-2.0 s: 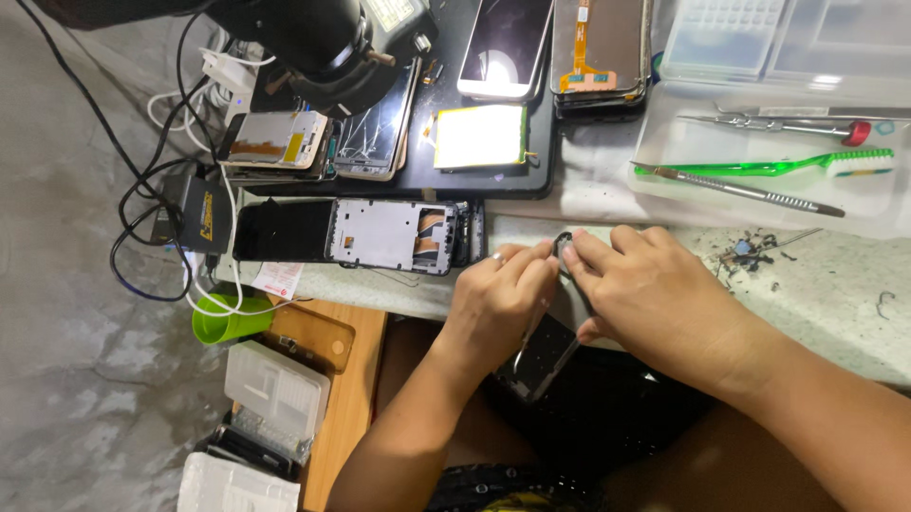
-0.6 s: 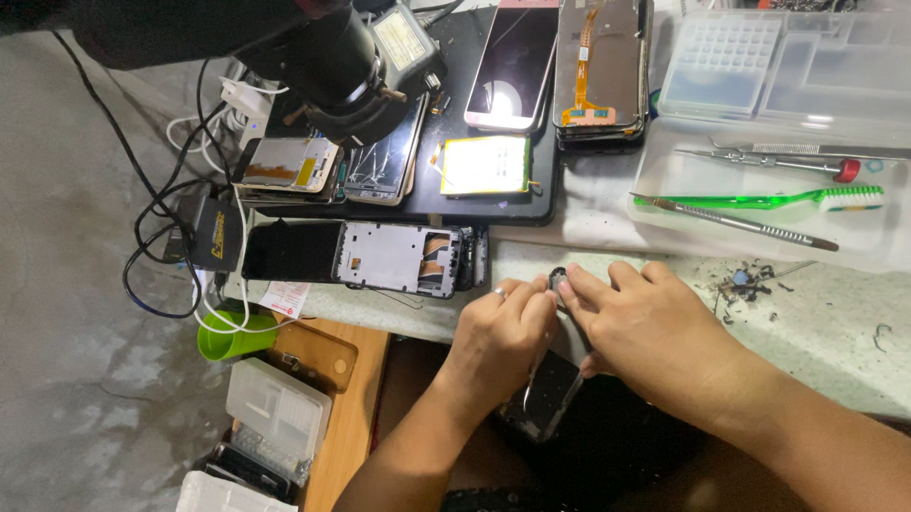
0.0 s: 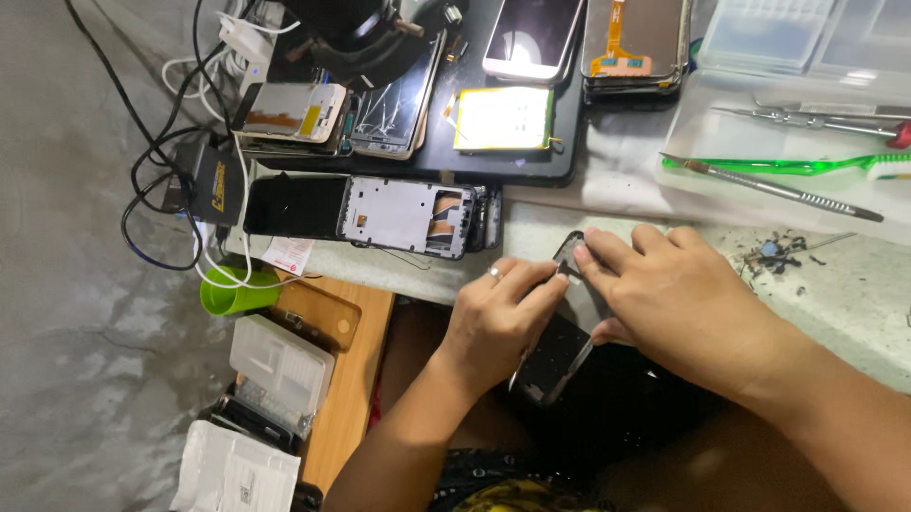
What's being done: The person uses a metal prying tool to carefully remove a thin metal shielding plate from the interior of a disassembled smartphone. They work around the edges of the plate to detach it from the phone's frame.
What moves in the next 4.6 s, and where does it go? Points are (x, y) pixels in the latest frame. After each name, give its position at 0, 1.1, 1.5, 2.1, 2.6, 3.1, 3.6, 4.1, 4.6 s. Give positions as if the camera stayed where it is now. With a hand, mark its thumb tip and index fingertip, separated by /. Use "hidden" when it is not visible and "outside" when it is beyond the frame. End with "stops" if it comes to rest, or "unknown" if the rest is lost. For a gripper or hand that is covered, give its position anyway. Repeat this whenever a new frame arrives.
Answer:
thin metal prying tool: (524, 356) (525, 369) (526, 371) (524, 377) (534, 372) (539, 353) (534, 360) (530, 367) (542, 366)
left hand: (549, 301)/(563, 276) (546, 309)/(552, 291) (548, 310)/(552, 291) (544, 317)/(548, 298) (555, 300)/(554, 289) (560, 289)/(563, 278) (568, 279)/(569, 265) (557, 291)/(561, 277) (568, 284)/(565, 279)

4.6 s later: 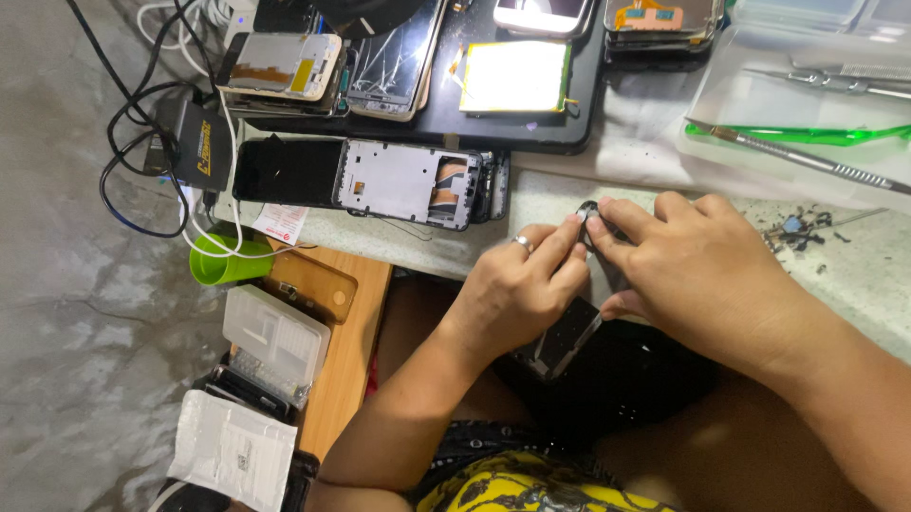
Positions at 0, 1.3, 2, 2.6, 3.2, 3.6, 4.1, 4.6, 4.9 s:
thin metal prying tool: (542, 341) (534, 326) (532, 326) (525, 292) (521, 298) stops
left hand: (572, 258)/(569, 253) (558, 260)/(571, 242) (555, 261)/(571, 242) (568, 246)/(559, 248) (557, 266)/(551, 265) (556, 271)/(554, 265) stops
right hand: (614, 314)/(597, 227) (611, 316)/(593, 225) (609, 317)/(591, 228) (612, 314)/(584, 226) (585, 234)/(589, 213) (577, 223)/(580, 220) (599, 213)/(594, 214) (599, 221)/(601, 228) (588, 223)/(599, 233)

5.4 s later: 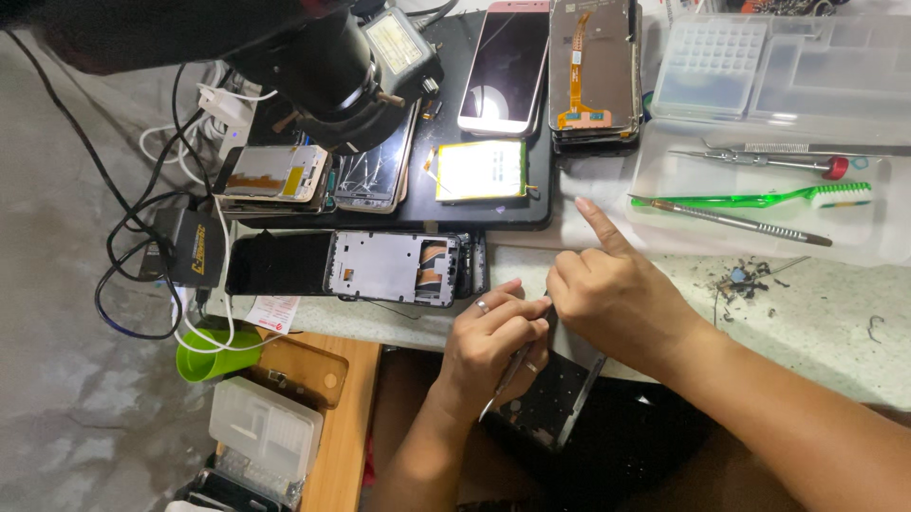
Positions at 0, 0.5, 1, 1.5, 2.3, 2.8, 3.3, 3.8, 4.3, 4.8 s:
thin metal prying tool: (515, 363) (515, 362) (516, 362) (517, 357) (520, 353) (521, 350) (522, 357) (525, 361) (534, 366) (533, 377)
left hand: (545, 336)/(542, 326) (547, 336)/(541, 326) (545, 338)/(540, 326) (545, 327)/(539, 322) (544, 328)/(537, 322) (543, 329)/(538, 322) (544, 324)/(537, 320) (548, 325)/(545, 311) (546, 323)/(547, 308) (550, 318)/(552, 302)
right hand: (571, 280)/(583, 290) (564, 272)/(574, 287) (565, 273)/(575, 285) (588, 267)/(586, 271) (742, 287)/(748, 270) (687, 309)/(674, 285) (594, 323)/(581, 312) (622, 323)/(599, 305) (587, 375)/(563, 301) (595, 375)/(567, 308)

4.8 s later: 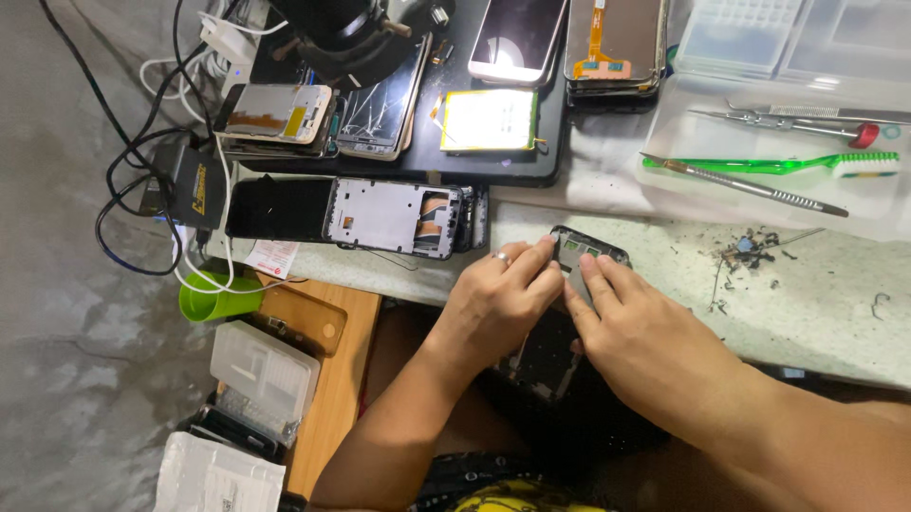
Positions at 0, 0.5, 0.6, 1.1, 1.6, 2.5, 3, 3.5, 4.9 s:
thin metal prying tool: (525, 337) (523, 328) (514, 336) (520, 361) (524, 359) (535, 332) (549, 367) (543, 373) (527, 355)
left hand: (548, 281)/(552, 265) (552, 280)/(553, 264) (547, 274)/(552, 260) (548, 286)/(550, 281) (552, 293)/(550, 284) (557, 282)/(550, 280) (563, 290)/(557, 283) (556, 297)/(546, 291) (551, 282)/(548, 278)
right hand: (587, 340)/(567, 273) (598, 337)/(570, 272) (588, 342)/(567, 272) (582, 362)/(575, 285) (586, 361)/(581, 284) (589, 363)/(579, 287) (573, 355)/(573, 282) (583, 360)/(573, 288) (589, 362)/(578, 287)

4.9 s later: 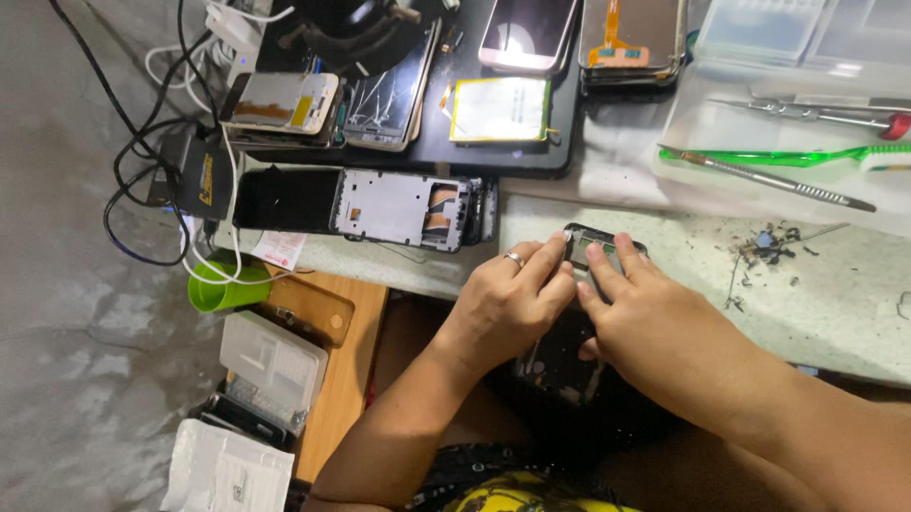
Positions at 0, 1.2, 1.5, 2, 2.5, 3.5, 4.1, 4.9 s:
thin metal prying tool: (535, 348) (542, 353) (540, 345) (554, 308) (556, 308) (528, 333) (527, 334) (520, 340)
left hand: (560, 275)/(557, 271) (569, 276)/(560, 277) (564, 276)/(565, 268) (570, 258)/(560, 263) (572, 259)/(565, 259) (555, 301)/(553, 295) (554, 300)/(550, 296) (557, 292)/(549, 296)
right hand: (597, 355)/(587, 280) (595, 355)/(589, 278) (597, 358)/(590, 279) (595, 354)/(588, 276) (602, 356)/(593, 281) (576, 244)/(571, 221) (586, 238)/(587, 240) (560, 240)/(580, 248)

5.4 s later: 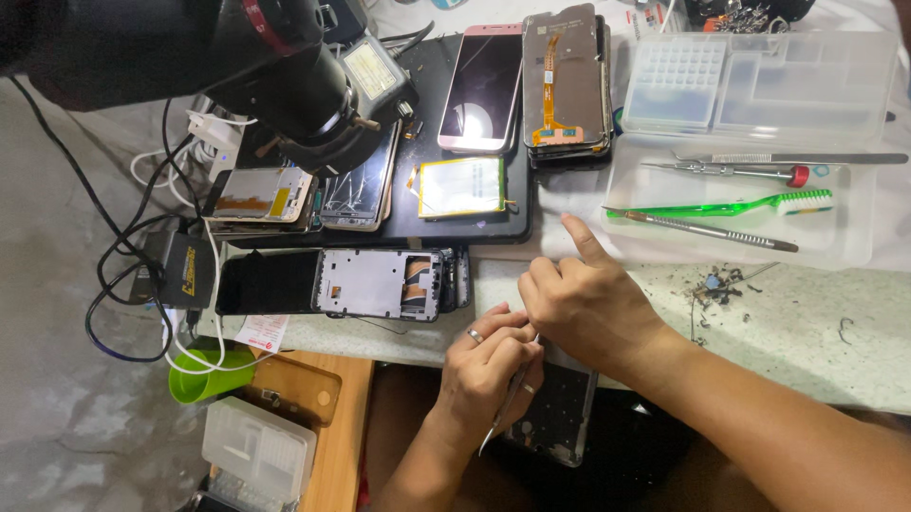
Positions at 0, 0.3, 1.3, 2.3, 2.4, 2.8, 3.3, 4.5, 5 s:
smartphone frame with metal plate: (557, 374) (557, 374) (583, 362) (587, 362) (585, 363) (585, 361) (590, 361) stops
thin metal prying tool: (508, 398) (512, 389) (522, 369) (533, 375) (519, 370) (525, 366) (520, 358) (499, 363) (511, 372)
left hand: (537, 351)/(531, 350) (538, 352)/(530, 349) (539, 323)/(531, 322) (539, 318)/(538, 310) (533, 321)/(533, 309) (539, 315)/(528, 320) (543, 308)/(532, 313) (527, 311)/(517, 319) (533, 309)/(523, 320)
right hand: (537, 289)/(553, 298) (554, 280)/(559, 287) (614, 392)/(577, 298) (613, 386)/(572, 301) (610, 386)/(569, 301) (611, 385)/(569, 300) (620, 382)/(564, 306) (629, 383)/(563, 308) (628, 380)/(562, 306)

